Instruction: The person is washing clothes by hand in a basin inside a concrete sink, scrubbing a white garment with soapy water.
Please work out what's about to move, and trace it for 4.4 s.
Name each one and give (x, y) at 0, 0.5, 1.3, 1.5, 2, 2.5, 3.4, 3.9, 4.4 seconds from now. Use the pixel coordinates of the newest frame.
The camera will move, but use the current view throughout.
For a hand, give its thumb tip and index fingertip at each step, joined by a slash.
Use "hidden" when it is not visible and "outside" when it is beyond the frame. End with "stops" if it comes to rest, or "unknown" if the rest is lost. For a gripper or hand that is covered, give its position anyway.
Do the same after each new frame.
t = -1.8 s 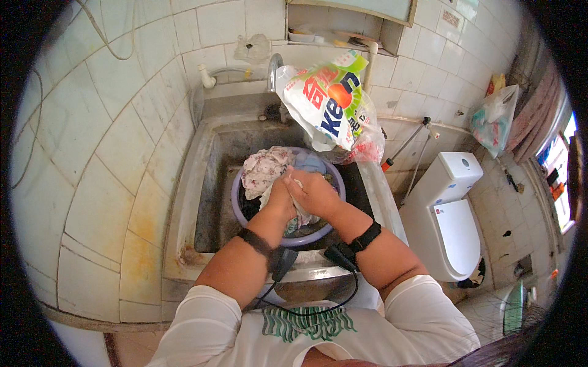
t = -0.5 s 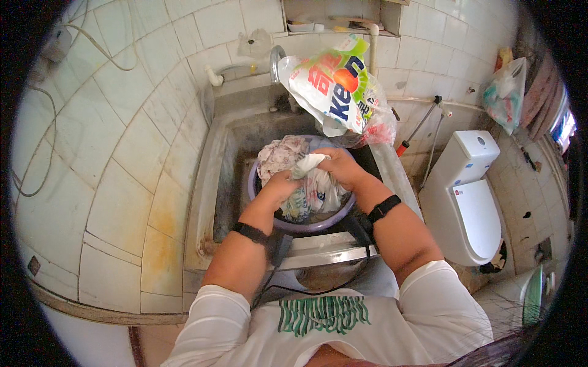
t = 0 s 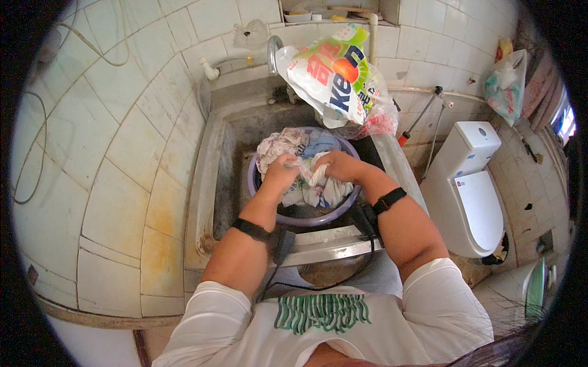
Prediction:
white printed garment: (312, 185) (314, 178) (312, 172) (315, 171) (322, 176) (307, 184) (313, 186) stops
left hand: (296, 170)/(295, 164) (312, 194)/(309, 202) (308, 156)/(314, 184) (308, 158)/(313, 185) (296, 146)/(313, 154) (286, 152)/(292, 152) (300, 155)/(312, 157) (298, 154)/(312, 156) (306, 152)/(316, 158)
right hand: (326, 173)/(316, 172) (331, 202)/(321, 197) (326, 216)/(323, 207) (326, 210)/(320, 203) (323, 152)/(319, 151) (291, 162)/(297, 160) (300, 149)/(308, 156) (296, 151)/(302, 156) (307, 142)/(312, 150)

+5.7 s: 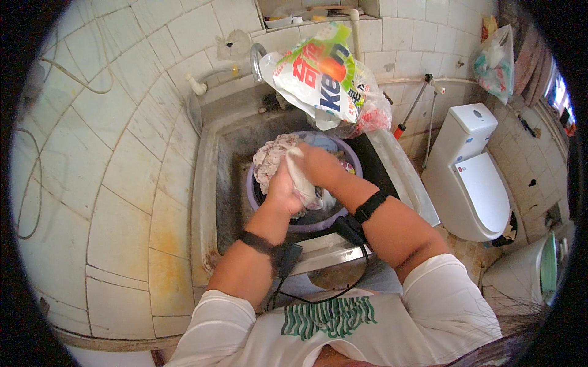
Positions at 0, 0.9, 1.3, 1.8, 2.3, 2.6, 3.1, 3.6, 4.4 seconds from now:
white printed garment: (304, 187) (304, 198) (304, 201) (313, 189) (299, 178) (294, 161) (302, 174) (301, 177) (290, 158)
left hand: (286, 152)/(307, 151) (286, 162)/(303, 162) (288, 161)/(304, 161) (313, 170)/(316, 170) (263, 149)/(267, 145) (236, 148)/(240, 143) (271, 154)/(271, 149) (264, 158)/(271, 147) (220, 149)/(213, 143)
right hand: (295, 158)/(301, 155) (283, 179)/(288, 175) (281, 174)/(290, 169) (302, 145)/(307, 156) (328, 180)/(324, 166) (337, 124)/(334, 119) (333, 147)/(335, 142) (321, 157)/(320, 144) (338, 116)/(342, 115)

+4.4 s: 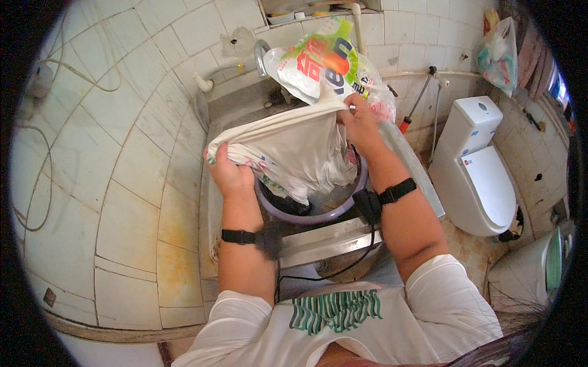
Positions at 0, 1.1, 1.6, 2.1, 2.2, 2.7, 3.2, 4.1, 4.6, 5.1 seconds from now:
white printed garment: (294, 151) (304, 150) (312, 187) (306, 184) (312, 182) (314, 187) (300, 172) (306, 185) (314, 189) (314, 176)
left hand: (224, 144)/(218, 138) (251, 143)/(257, 143) (312, 186)/(312, 185) (325, 200)/(317, 201) (328, 201)/(315, 199) (309, 187)/(305, 178) (266, 141)/(267, 139) (281, 152)/(300, 150) (294, 152)/(310, 151) (295, 145)/(315, 147)
right hand: (340, 108)/(344, 108) (350, 99)/(345, 103) (330, 179)/(333, 182) (334, 204)/(335, 193) (338, 206)/(334, 196) (328, 180)/(328, 174) (307, 159)/(309, 157) (288, 168)/(297, 162) (291, 161)/(301, 158) (300, 149)/(308, 148)

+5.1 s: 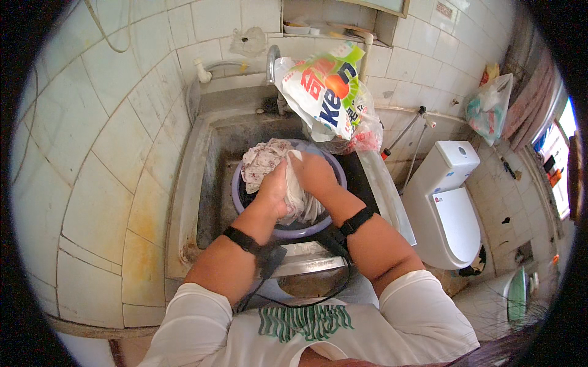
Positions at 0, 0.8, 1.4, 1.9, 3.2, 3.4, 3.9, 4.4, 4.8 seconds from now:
white printed garment: (297, 191) (292, 182) (294, 176) (286, 193) (303, 179) (295, 181) (291, 179) (286, 189) (294, 197)
left hand: (286, 157)/(303, 163) (262, 148)/(260, 153) (282, 153)/(300, 163) (267, 150)/(275, 174) (305, 171)/(305, 171) (291, 163)/(287, 157) (274, 151)/(275, 148) (269, 158)/(280, 156) (283, 163)/(298, 165)
right hand: (289, 162)/(296, 162) (303, 151)/(304, 149) (305, 145)/(303, 139) (294, 185)/(291, 175) (310, 150)/(309, 140) (300, 157)/(299, 144) (297, 175)/(295, 163) (282, 176)/(286, 166) (283, 172)/(291, 164)

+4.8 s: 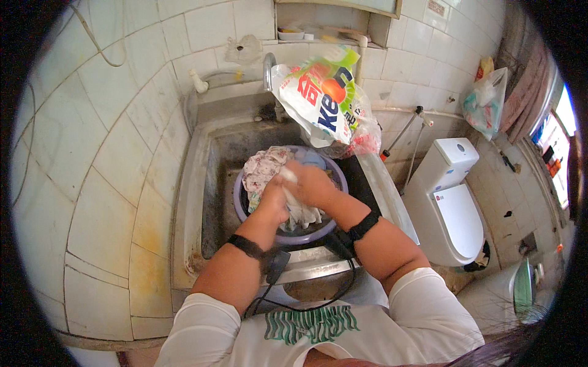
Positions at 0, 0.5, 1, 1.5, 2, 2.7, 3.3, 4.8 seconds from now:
white printed garment: (296, 204) (297, 206) (294, 210) (301, 199) (291, 187) (288, 193) (292, 151) (300, 204)
left hand: (283, 170)/(298, 172) (281, 171)/(298, 174) (284, 171)/(299, 173) (299, 177)/(300, 176) (265, 152)/(260, 145) (249, 151)/(246, 149) (246, 104)/(234, 98) (292, 219)/(296, 219)
right hand: (284, 179)/(291, 171) (281, 176)/(289, 174) (278, 184)/(288, 182) (297, 162)/(301, 166) (308, 169)/(316, 165) (322, 175)/(319, 168) (337, 92)/(342, 89) (308, 215)/(303, 210)

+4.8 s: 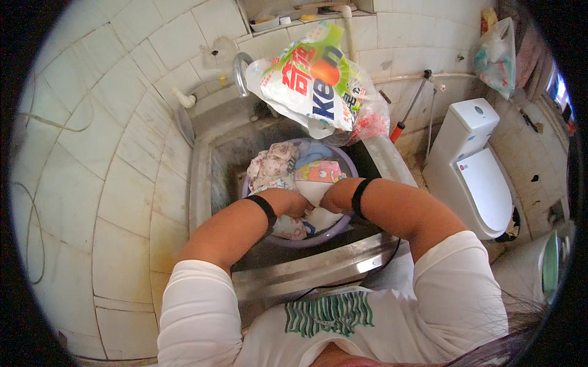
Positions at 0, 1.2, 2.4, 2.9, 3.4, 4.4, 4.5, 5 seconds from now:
white printed garment: (313, 197) (297, 185) (308, 192) (312, 192) (316, 191) (289, 186) stops
left hand: (306, 215)/(311, 214) (273, 164)/(281, 159) (294, 170)/(309, 165) (298, 170)/(310, 165) (299, 167)/(312, 164) (268, 164)/(276, 161) (281, 164)/(289, 161) (284, 167)/(293, 165)
right hand: (323, 208)/(318, 203) (297, 152)/(293, 150) (297, 169)/(304, 165) (299, 166)/(307, 167) (302, 163)/(309, 165) (287, 184)/(283, 172) (291, 181)/(287, 168) (292, 184)/(291, 172)

